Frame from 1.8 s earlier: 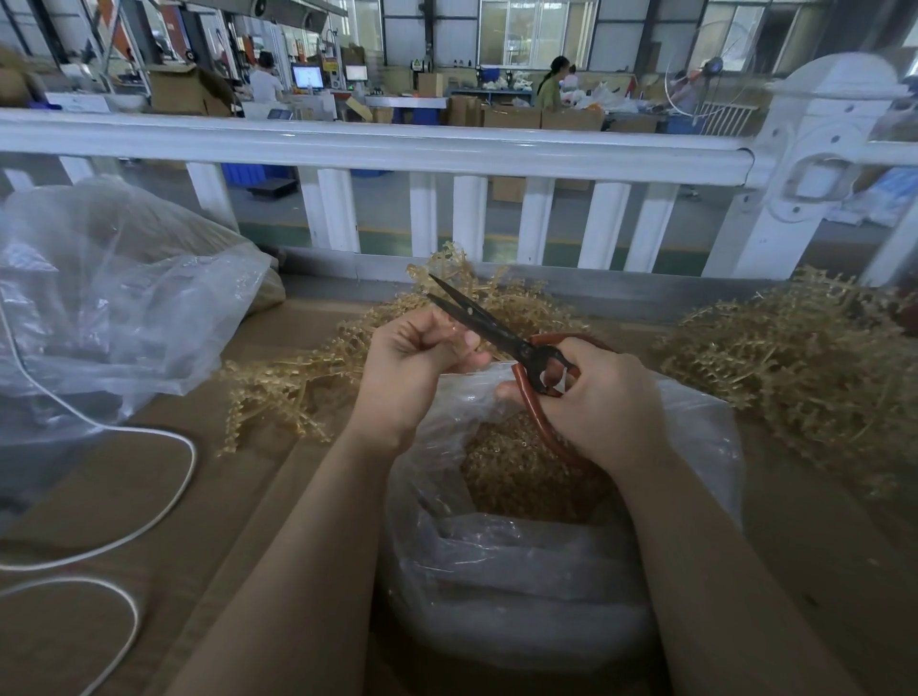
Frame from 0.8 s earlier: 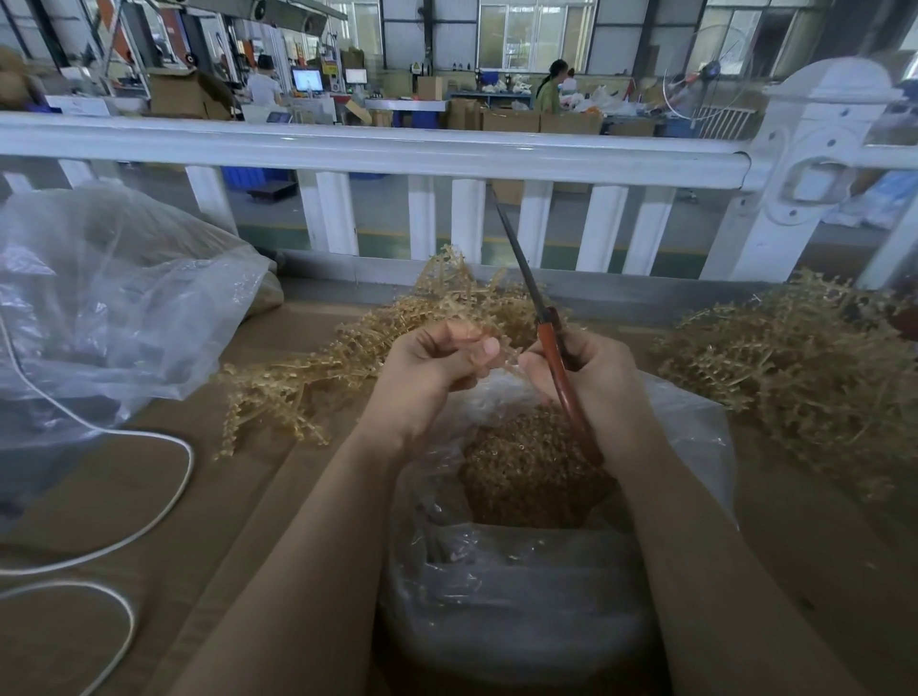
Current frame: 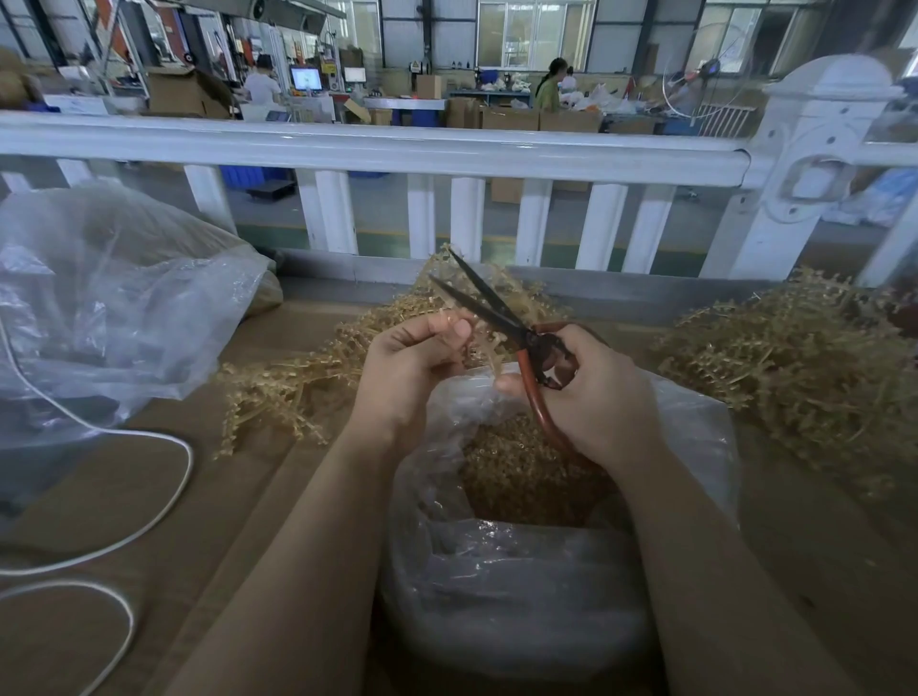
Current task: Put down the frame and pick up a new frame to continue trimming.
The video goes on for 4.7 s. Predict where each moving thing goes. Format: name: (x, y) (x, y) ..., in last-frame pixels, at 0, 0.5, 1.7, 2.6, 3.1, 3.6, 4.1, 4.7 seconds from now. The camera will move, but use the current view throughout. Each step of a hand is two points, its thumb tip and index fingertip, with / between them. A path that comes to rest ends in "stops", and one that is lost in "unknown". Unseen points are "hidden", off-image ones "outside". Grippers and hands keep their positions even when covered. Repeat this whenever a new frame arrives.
red-handled scissors: (525, 339) (520, 351) (518, 349) (539, 333) (538, 325) (535, 327) (523, 353) (521, 352)
left hand: (472, 331)/(477, 336) (464, 344)/(470, 350) (467, 339)/(471, 333) (462, 331)/(467, 329) (482, 347)/(489, 344) (474, 343)/(479, 345) (462, 342)/(472, 348) (464, 342)/(471, 347)
right hand: (489, 375)/(529, 351) (487, 385)/(527, 358) (502, 370)/(528, 359) (522, 357)/(536, 370) (511, 355)/(522, 366) (501, 357)/(532, 360) (487, 388)/(532, 359) (494, 382)/(534, 362)

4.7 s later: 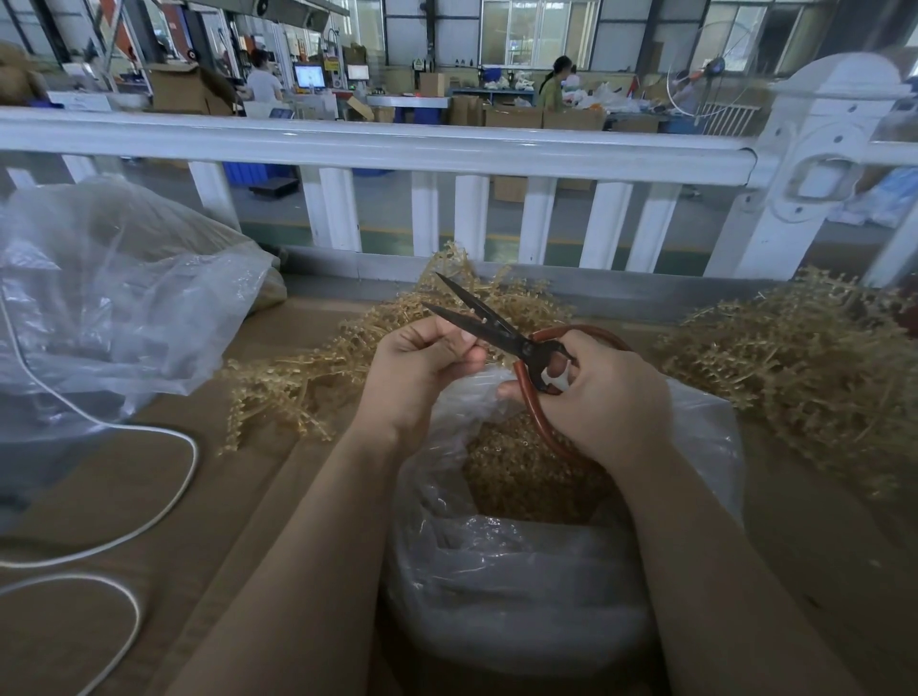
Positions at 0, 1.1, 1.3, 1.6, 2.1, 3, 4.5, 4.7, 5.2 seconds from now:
red-handled scissors: (526, 350) (528, 353) (527, 354) (526, 352) (525, 352) (581, 309) (597, 290) (595, 290) (573, 297)
golden plastic sprig frame: (482, 342) (482, 340) (481, 342) (481, 341) (481, 340) (512, 353) (519, 335) (509, 346) (513, 370)
left hand: (469, 340)/(476, 345) (472, 344)/(482, 343) (467, 343)/(479, 340) (469, 340)/(479, 337) (468, 335)/(482, 331) (473, 314)/(479, 338) (488, 318)/(469, 321) (459, 299)/(456, 314) (525, 379)/(505, 345)
right hand: (499, 380)/(538, 361) (498, 383)/(534, 364) (501, 383)/(531, 361) (499, 383)/(526, 358) (496, 386)/(524, 358) (538, 354)/(547, 356) (538, 348)/(558, 336) (543, 349)/(560, 337) (522, 352)/(538, 340)

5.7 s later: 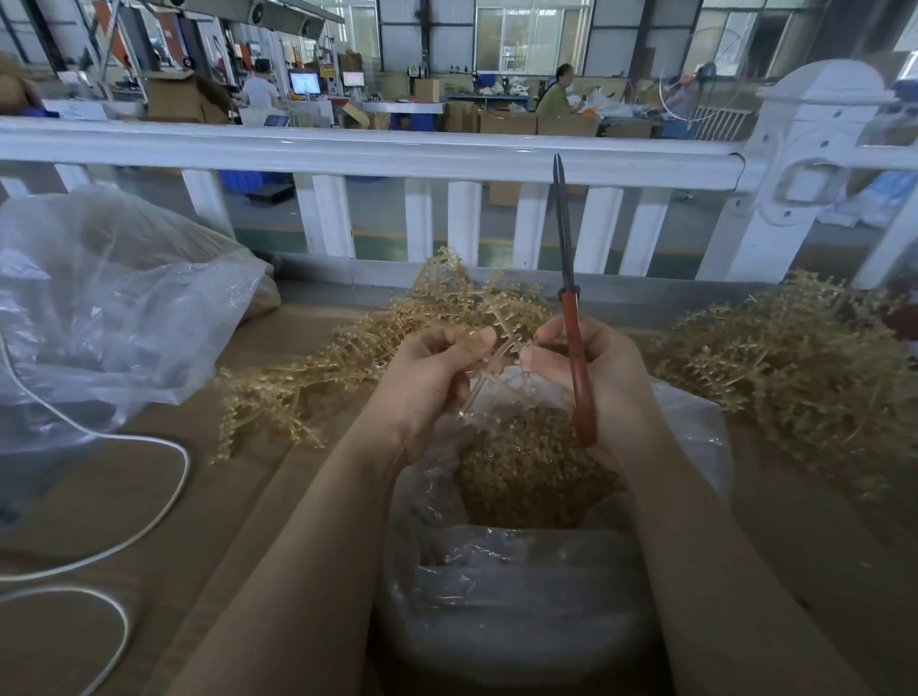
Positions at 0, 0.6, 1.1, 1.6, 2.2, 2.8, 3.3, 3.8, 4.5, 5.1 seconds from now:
red-handled scissors: (569, 297) (567, 297) (564, 297) (569, 296) (536, 333) (519, 359) (518, 361) (516, 361) (514, 364) (511, 370)
golden plastic sprig frame: (496, 367) (514, 373) (509, 375) (507, 362) (433, 350) (428, 352) (423, 354) (421, 357) (424, 361) (425, 370)
left hand: (496, 337)/(477, 352) (525, 373)/(520, 379) (530, 388)/(528, 379) (515, 362)/(517, 364) (468, 339)/(461, 330) (459, 339)/(460, 326) (455, 340)/(459, 325) (455, 348)/(460, 335) (445, 347)/(456, 352) (448, 363)/(458, 355)
right hand: (516, 357)/(535, 342) (519, 355)/(535, 341) (514, 354)/(532, 340) (519, 351)/(537, 341) (501, 373)/(523, 358) (487, 401)/(521, 370) (487, 402)/(528, 387) (491, 400)/(522, 376) (491, 403)/(521, 386) (488, 406)/(512, 380)

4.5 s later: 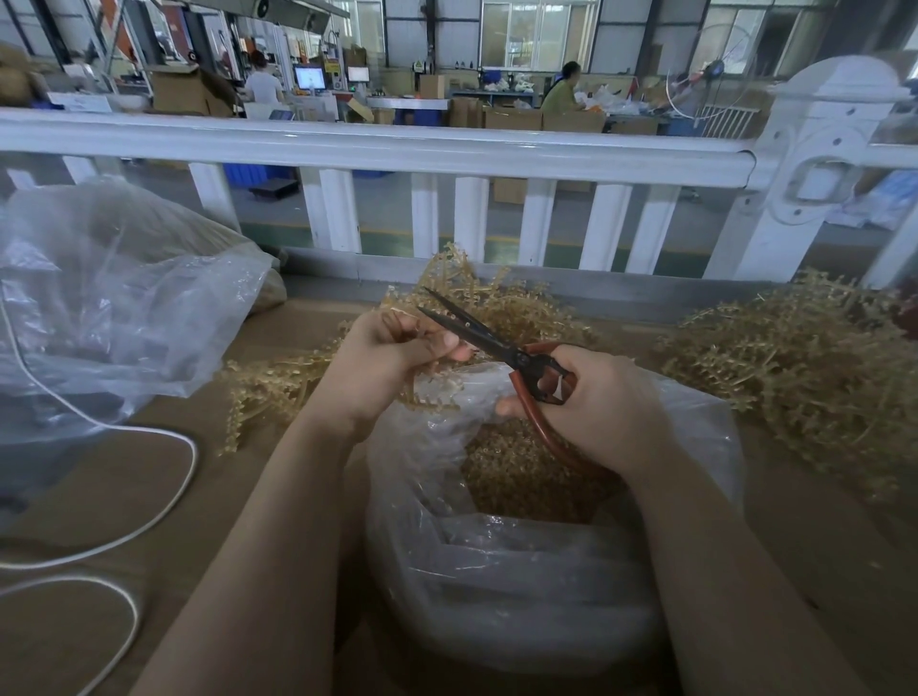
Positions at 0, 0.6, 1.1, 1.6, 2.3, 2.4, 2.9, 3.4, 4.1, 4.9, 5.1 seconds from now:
red-handled scissors: (522, 360) (520, 365) (521, 362) (522, 358) (523, 355) (524, 355) (539, 327) (529, 333) (529, 354) stops
golden plastic sprig frame: (432, 356) (432, 366) (440, 355) (446, 354) (454, 357) (454, 356) (493, 371) (492, 377) (469, 367) stops
left hand: (453, 343)/(464, 348) (456, 358)/(466, 350) (446, 335)/(457, 342) (455, 337)/(463, 340) (463, 334)/(468, 338) (462, 332)/(465, 339) (503, 364)/(508, 362) (500, 346)/(501, 363) (459, 333)/(466, 348) (467, 338)/(466, 356) (472, 341)/(468, 356)
right hand: (499, 398)/(528, 382) (497, 401)/(519, 376) (500, 396)/(525, 377) (492, 399)/(526, 383) (496, 394)/(523, 373) (494, 394)/(523, 376) (509, 365)/(523, 370) (498, 367)/(515, 372) (492, 390)/(522, 368) stops

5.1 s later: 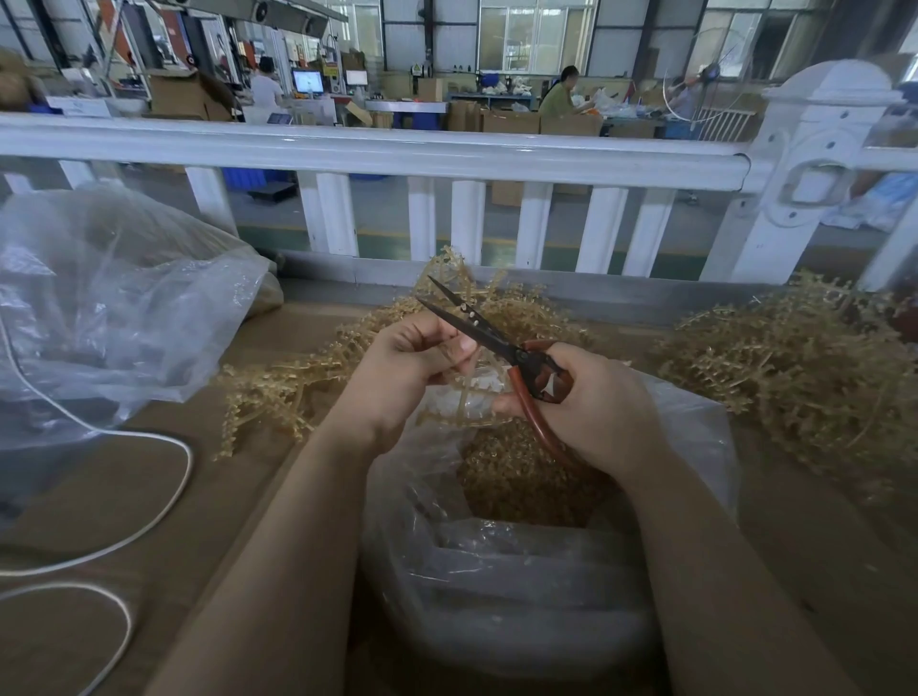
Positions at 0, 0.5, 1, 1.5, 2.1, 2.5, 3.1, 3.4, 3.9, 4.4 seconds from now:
red-handled scissors: (521, 356) (521, 355) (533, 342) (535, 328) (523, 336) (524, 351) stops
golden plastic sprig frame: (466, 375) (468, 374) (479, 378) (495, 377) (477, 372) stops
left hand: (469, 344)/(465, 359) (470, 342)/(469, 358) (480, 350)/(479, 352) (496, 352)/(492, 342) (476, 328)/(483, 337) (460, 332)/(477, 334) (467, 333)/(477, 337) (469, 327)/(475, 339) (459, 337)/(480, 333) (461, 334)/(477, 334)
right hand: (494, 395)/(519, 373) (491, 395)/(516, 372) (501, 372)/(529, 381) (510, 369)/(521, 367) (489, 376)/(515, 362) (488, 386)/(523, 361) (493, 384)/(523, 355) (497, 384)/(522, 359) (492, 384)/(523, 355) (491, 389)/(519, 368)

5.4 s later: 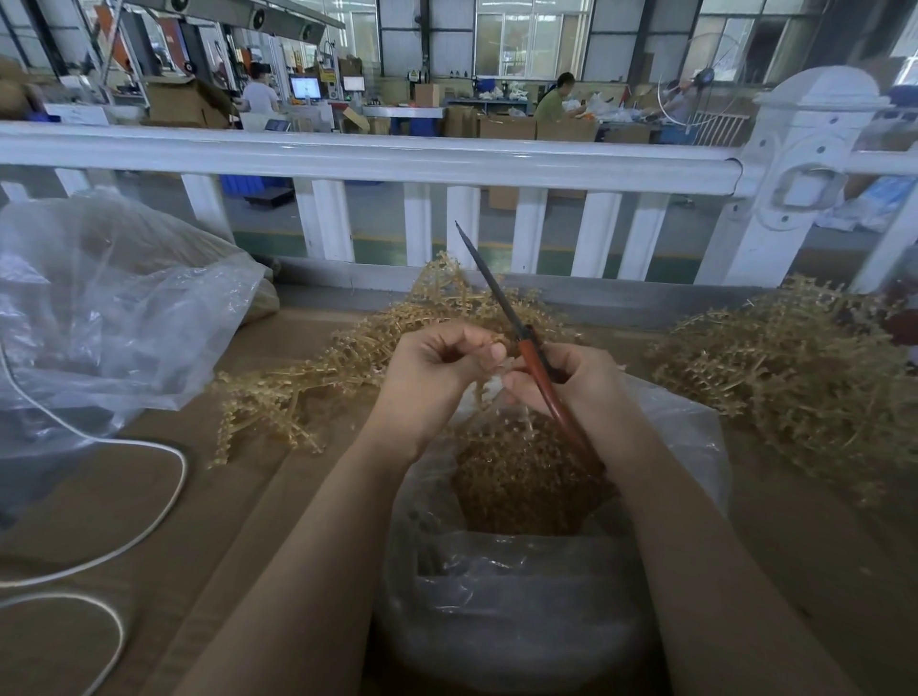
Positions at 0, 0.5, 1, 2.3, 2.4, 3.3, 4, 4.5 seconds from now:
red-handled scissors: (525, 337) (594, 305) (581, 307) (565, 306) (569, 305) (509, 357) stops
golden plastic sprig frame: (495, 376) (522, 358) (515, 355) (498, 328) (498, 328) (411, 312) (405, 311) (404, 310)
left hand: (501, 350)/(505, 354) (512, 395)/(504, 370) (508, 385)/(512, 369) (502, 371)/(497, 359) (500, 367)/(500, 356) (439, 330)/(442, 318) (436, 323)/(439, 313) (438, 323)/(441, 308)
right hand: (498, 379)/(503, 375) (546, 335)/(533, 347) (533, 339)/(529, 347) (521, 357)/(525, 344) (522, 354)/(526, 340) (476, 398)/(514, 373) (476, 400)/(512, 374) (479, 401)/(519, 387)

